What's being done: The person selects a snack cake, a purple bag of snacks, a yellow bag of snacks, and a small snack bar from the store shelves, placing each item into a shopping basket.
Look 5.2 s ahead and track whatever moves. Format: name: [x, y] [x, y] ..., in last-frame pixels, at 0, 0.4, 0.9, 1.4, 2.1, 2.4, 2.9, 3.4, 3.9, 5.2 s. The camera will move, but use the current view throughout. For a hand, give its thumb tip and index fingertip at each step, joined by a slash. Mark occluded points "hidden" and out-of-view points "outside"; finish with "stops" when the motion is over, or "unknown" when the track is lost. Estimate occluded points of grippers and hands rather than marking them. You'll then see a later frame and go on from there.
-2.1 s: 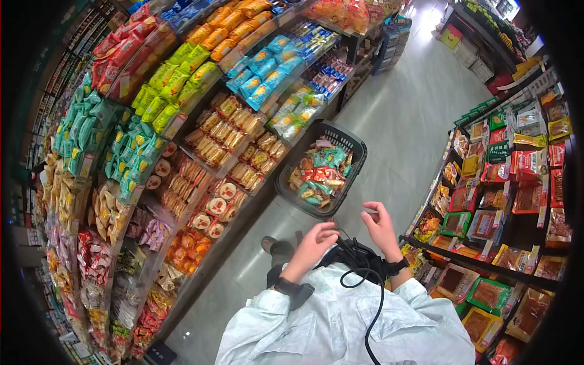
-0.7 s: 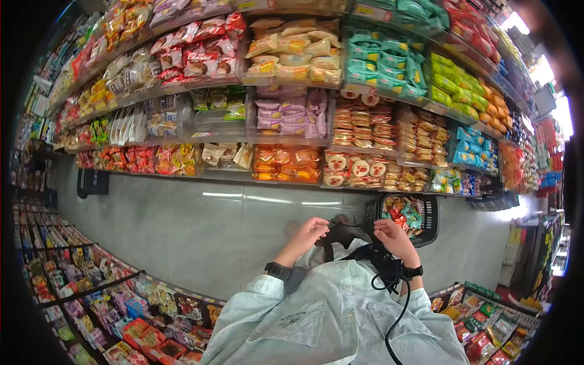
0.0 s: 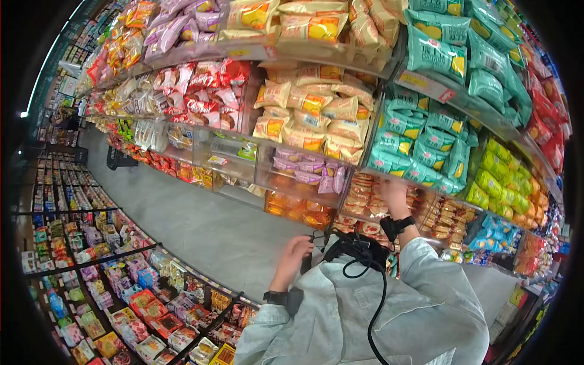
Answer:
round snack cake in red-printed wrapper: hidden hidden [371, 192] [356, 281] [397, 331] [414, 332] hidden hidden hidden hidden
round snack cake in red-printed wrapper: [402, 166] [402, 166] [402, 166] [402, 166] [402, 166] [402, 166] [402, 166] [402, 166] hidden [391, 258]
left hand: [305, 243]/[309, 239] [369, 203]/[365, 191] [364, 203]/[356, 182] [340, 288]/[348, 273] [374, 352]/[385, 334] [367, 356]/[370, 349] [353, 341]/[355, 338] [313, 277]/[318, 274] [316, 249]/[321, 246] [385, 274]/[385, 256]
right hand: [379, 178]/[382, 176] [368, 179]/[370, 173] [380, 201]/[386, 198] [359, 295]/[365, 293] [389, 355]/[404, 348] [387, 360]/[389, 358] [379, 348]/[381, 344] [380, 321]/[383, 315] [401, 261]/[401, 255] [404, 270]/[407, 262]

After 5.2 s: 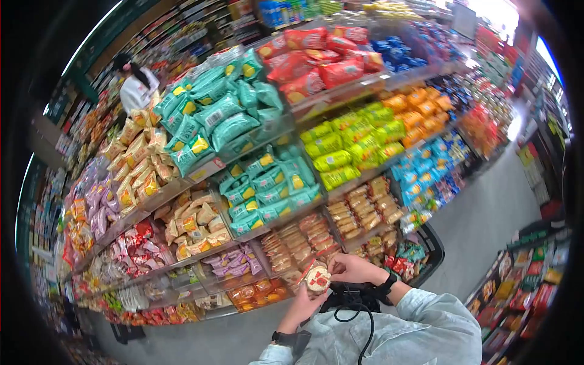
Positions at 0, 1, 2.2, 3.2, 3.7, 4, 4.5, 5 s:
round snack cake in red-printed wrapper: [318, 278] [420, 317] [416, 314] hidden hidden hidden hidden hidden
round snack cake in red-printed wrapper: [302, 197] [302, 197] [302, 197] hidden hidden hidden hidden [305, 313]
left hand: [326, 293]/[317, 280] [419, 344]/[420, 330] [402, 360]/[402, 353] [286, 318]/[289, 316] [287, 287]/[285, 282] [289, 288]/[288, 284] [291, 303]/[290, 299] [285, 339]/[283, 328]
right hand: [332, 278]/[331, 271] [440, 353]/[443, 341] [431, 349]/[431, 343] [310, 269]/[308, 256] [303, 214]/[306, 209] [302, 216]/[304, 211] [292, 220]/[294, 213] [309, 318]/[311, 312]

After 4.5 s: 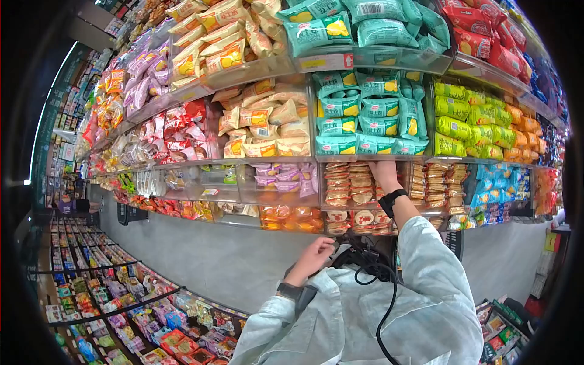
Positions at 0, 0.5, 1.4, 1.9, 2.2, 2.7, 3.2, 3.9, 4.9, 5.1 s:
round snack cake in red-printed wrapper: hidden [343, 268] [399, 327] [448, 313] [448, 313] hidden hidden hidden hidden hidden
purple snack packet: hidden hidden hidden hidden hidden hidden hidden [300, 172] [228, 250] [231, 279]
left hand: [333, 248]/[333, 242] [308, 284]/[311, 271] [380, 338]/[390, 323] [412, 348]/[421, 333] [404, 351]/[411, 337] [357, 346]/[357, 344] [262, 316]/[269, 313] [222, 242]/[227, 237] [224, 252]/[229, 236] [233, 279]/[240, 272]
right hand: [369, 158]/[373, 152] [349, 276]/[354, 269] [397, 341]/[401, 332] [427, 342]/[430, 335] [414, 343]/[416, 337] [363, 346]/[364, 342] [314, 314]/[316, 311] [289, 193]/[288, 181] [231, 259]/[234, 246] [234, 288]/[241, 277]

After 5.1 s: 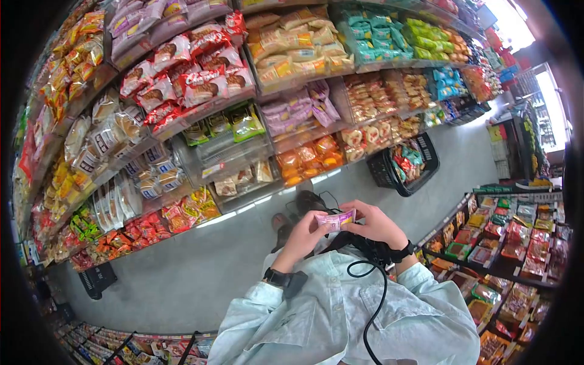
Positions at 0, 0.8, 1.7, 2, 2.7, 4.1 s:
purple snack packet: [335, 220] [428, 247] [470, 200] [468, 154] [468, 154] hidden
left hand: [328, 225]/[326, 215] [417, 252]/[414, 243] [464, 202]/[460, 193] [463, 177]/[461, 176] [451, 181]/[449, 180] [350, 194]/[351, 193]
right hand: [345, 226]/[343, 209] [426, 257]/[430, 241] [469, 212]/[474, 205] [474, 193]/[474, 190] [471, 184]/[469, 178] [383, 158]/[378, 155]

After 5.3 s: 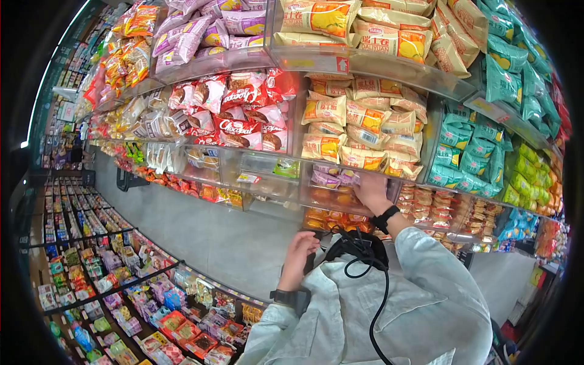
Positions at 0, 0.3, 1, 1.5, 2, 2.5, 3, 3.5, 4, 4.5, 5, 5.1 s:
purple snack packet: hidden hidden [365, 180] [315, 275] [362, 326] [376, 343] [455, 315] [455, 315] [455, 315] hidden hidden hidden
left hand: [309, 238]/[313, 234] [290, 228]/[296, 225] [233, 226]/[238, 226] [294, 263]/[307, 247] [355, 331]/[357, 326] [377, 344]/[377, 339] [437, 335]/[440, 328] [426, 338]/[425, 335] [424, 335]/[424, 332] [420, 295]/[420, 293] [432, 264]/[432, 261] [442, 256]/[441, 252]
right hand: [354, 186]/[356, 174] [353, 183]/[360, 167] [341, 189]/[347, 178] [310, 291]/[324, 281] [366, 348]/[377, 343] [379, 360]/[385, 355] [432, 353]/[440, 347] [437, 343]/[440, 338] [434, 339]/[438, 331] [440, 316]/[442, 309] [470, 266]/[470, 259] [477, 252]/[478, 246]

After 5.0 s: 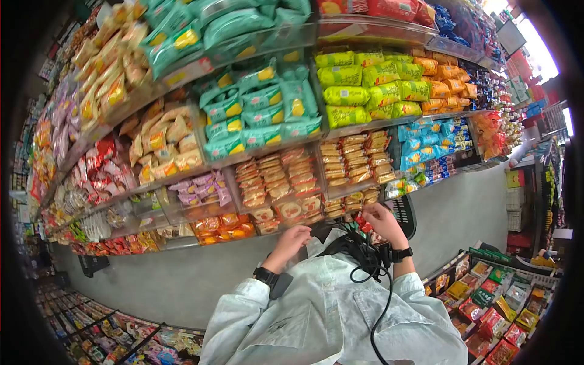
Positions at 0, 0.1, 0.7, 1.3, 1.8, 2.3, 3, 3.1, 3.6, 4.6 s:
small yellow-gold snack bar: hidden hidden [364, 177] [359, 180] [364, 200] [352, 281] hidden hidden hidden hidden
left hand: [307, 233]/[310, 230] [313, 220]/[315, 217] [362, 187]/[352, 179] [359, 190]/[349, 180] [357, 202]/[355, 202] [350, 269]/[347, 276] [373, 293]/[371, 287] [370, 302]/[368, 297] [363, 306]/[363, 305] [285, 243]/[289, 243]
right hand: [365, 215]/[365, 209] [368, 197]/[369, 191] [373, 179]/[370, 171] [369, 179]/[368, 170] [370, 204]/[371, 190] [357, 284]/[359, 279] [393, 316]/[399, 308] [390, 319]/[392, 314] [392, 315]/[393, 309] [356, 278]/[356, 270]

